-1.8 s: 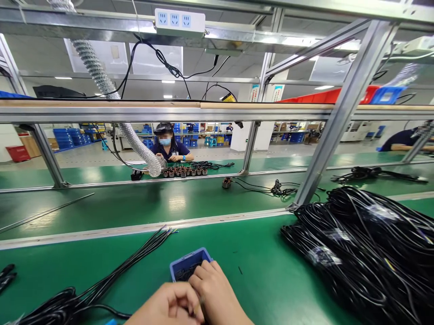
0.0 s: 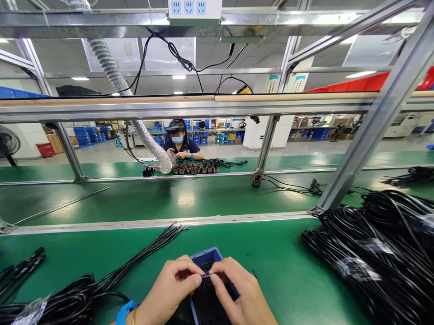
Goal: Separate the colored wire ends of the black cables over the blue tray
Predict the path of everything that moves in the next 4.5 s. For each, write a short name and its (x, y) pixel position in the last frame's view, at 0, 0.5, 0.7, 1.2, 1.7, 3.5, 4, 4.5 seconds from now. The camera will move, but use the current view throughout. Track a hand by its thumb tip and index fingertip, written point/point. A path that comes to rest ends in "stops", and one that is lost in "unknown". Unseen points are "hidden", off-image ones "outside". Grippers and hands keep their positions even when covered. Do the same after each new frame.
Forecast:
bunch of black cables with colored wire ends: (146, 253) (146, 253) (146, 253) (146, 253) (146, 253) (163, 249) (203, 297) (189, 269)
left hand: (206, 276)/(206, 283) (206, 272)/(199, 284) (204, 273)/(199, 284) (206, 274)/(200, 284) (209, 279)/(202, 291) (157, 255)/(161, 253) (207, 312)/(203, 308) (200, 278)/(200, 277)
right hand: (215, 274)/(210, 279) (215, 273)/(209, 274) (216, 274)/(210, 275) (218, 273)/(204, 263) (217, 272)/(208, 273) unknown

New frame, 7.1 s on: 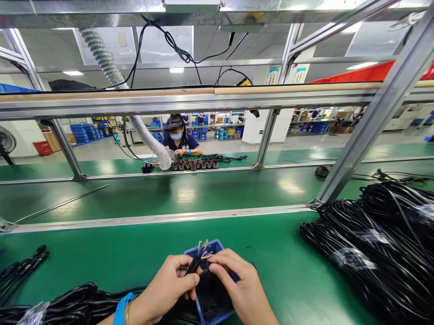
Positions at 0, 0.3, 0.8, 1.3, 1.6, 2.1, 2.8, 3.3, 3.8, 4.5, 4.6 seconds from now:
left hand: (199, 280)/(200, 279) (200, 281)/(201, 280) (199, 280)/(201, 280) (200, 278)/(199, 276) (203, 280)/(196, 272) (203, 273)/(196, 269) (210, 272)/(207, 275) (209, 266)/(207, 275) (210, 267)/(206, 276) (212, 275)/(206, 286) (212, 275)/(206, 285)
right hand: (211, 263)/(206, 266) (210, 264)/(206, 268) (211, 265)/(204, 267) (210, 269)/(200, 265) (206, 271)/(204, 278) (204, 317)/(203, 322) (210, 275)/(206, 280) (215, 256)/(212, 260) (212, 258)/(210, 264) (218, 257)/(216, 260) (217, 257)/(216, 261)

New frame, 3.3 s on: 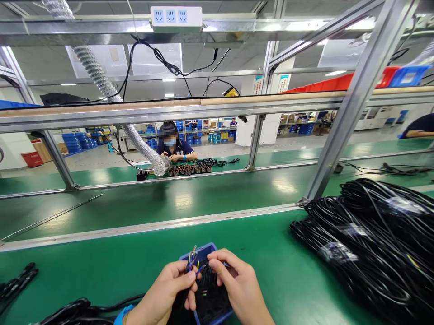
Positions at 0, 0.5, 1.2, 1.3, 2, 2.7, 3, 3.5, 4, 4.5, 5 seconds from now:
bunch of black cables with colored wire ends: (189, 270) (189, 271) (192, 276) (192, 276) (190, 273) (191, 274) (190, 274) (186, 278) (183, 273) (183, 263) (193, 314)
left hand: (202, 270)/(201, 279) (203, 271)/(200, 281) (205, 279)/(201, 291) (205, 278)/(201, 290) (203, 275)/(200, 285) (204, 279)/(200, 289) (204, 278)/(200, 288) (207, 299)/(199, 287) (202, 277)/(196, 286) (190, 267)/(194, 266) outside
right hand: (208, 259)/(206, 264) (205, 261)/(204, 268) (211, 260)/(210, 264) (210, 260)/(209, 265) (208, 278)/(203, 279) (206, 260)/(200, 268) (204, 264)/(195, 276) (196, 281)/(200, 287) (196, 274)/(197, 280) (205, 280)/(199, 271) (206, 276)/(203, 279)

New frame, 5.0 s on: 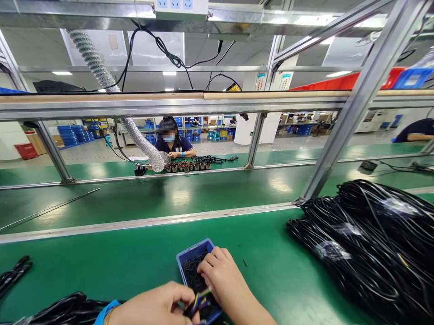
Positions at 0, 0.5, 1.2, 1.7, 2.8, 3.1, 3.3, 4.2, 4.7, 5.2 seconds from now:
bunch of black cables with colored wire ends: (190, 309) (184, 262) (184, 265) (184, 267) (185, 269) (185, 269) (185, 269) (184, 264) stops
left hand: outside/(194, 322) (194, 267)/(191, 276) (195, 273)/(190, 280) (199, 272)/(191, 279) (195, 276)/(192, 281) (195, 277)/(190, 282) (196, 275)/(192, 278) (192, 265)/(190, 274) (194, 267)/(191, 275) (199, 267)/(194, 271)
right hand: (202, 271)/(199, 274) (205, 262)/(198, 268) (211, 259)/(202, 265) (205, 267)/(197, 272) (202, 262)/(200, 263) (202, 263)/(199, 268) (200, 268)/(194, 269) (199, 278)/(195, 272) (202, 268)/(199, 274) (196, 280)/(193, 280)

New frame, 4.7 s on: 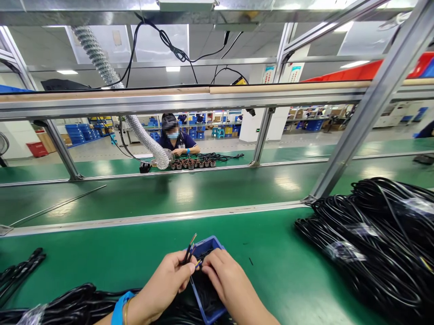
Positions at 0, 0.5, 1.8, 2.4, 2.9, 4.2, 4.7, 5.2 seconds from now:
bunch of black cables with colored wire ends: (186, 258) (187, 261) (185, 264) stops
left hand: (200, 263)/(197, 271) (205, 264)/(200, 268) (206, 266)/(194, 276) (205, 273)/(197, 282) (204, 271)/(196, 279) (202, 273)/(196, 273) (205, 276)/(197, 278) (202, 282)/(196, 273)
right hand: (208, 265)/(204, 270) (202, 276)/(198, 276) (210, 270)/(202, 271) (210, 264)/(205, 260) (210, 263)/(203, 270) (209, 259)/(202, 261) (206, 260)/(201, 265) (202, 272)/(201, 282)

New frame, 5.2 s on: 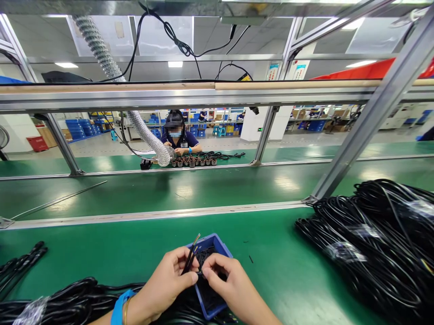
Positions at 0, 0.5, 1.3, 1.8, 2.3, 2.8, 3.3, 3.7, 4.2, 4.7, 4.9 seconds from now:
left hand: (204, 279)/(197, 270) (202, 256)/(202, 259) (200, 261)/(194, 271) (206, 260)/(201, 270) (208, 261)/(202, 270) (207, 260)/(201, 270) (206, 261)/(202, 270) (201, 257)/(198, 272) (203, 260)/(197, 276) (204, 264)/(199, 276) (206, 268)/(201, 276)
right hand: (203, 269)/(202, 279) (207, 275)/(203, 263) (207, 267)/(205, 269) (211, 257)/(208, 267) (215, 256)/(210, 264) (214, 257)/(208, 265) (211, 259)/(205, 265) (212, 257)/(207, 252) (214, 260)/(208, 263) (210, 264)/(206, 270) (206, 263)/(206, 265)

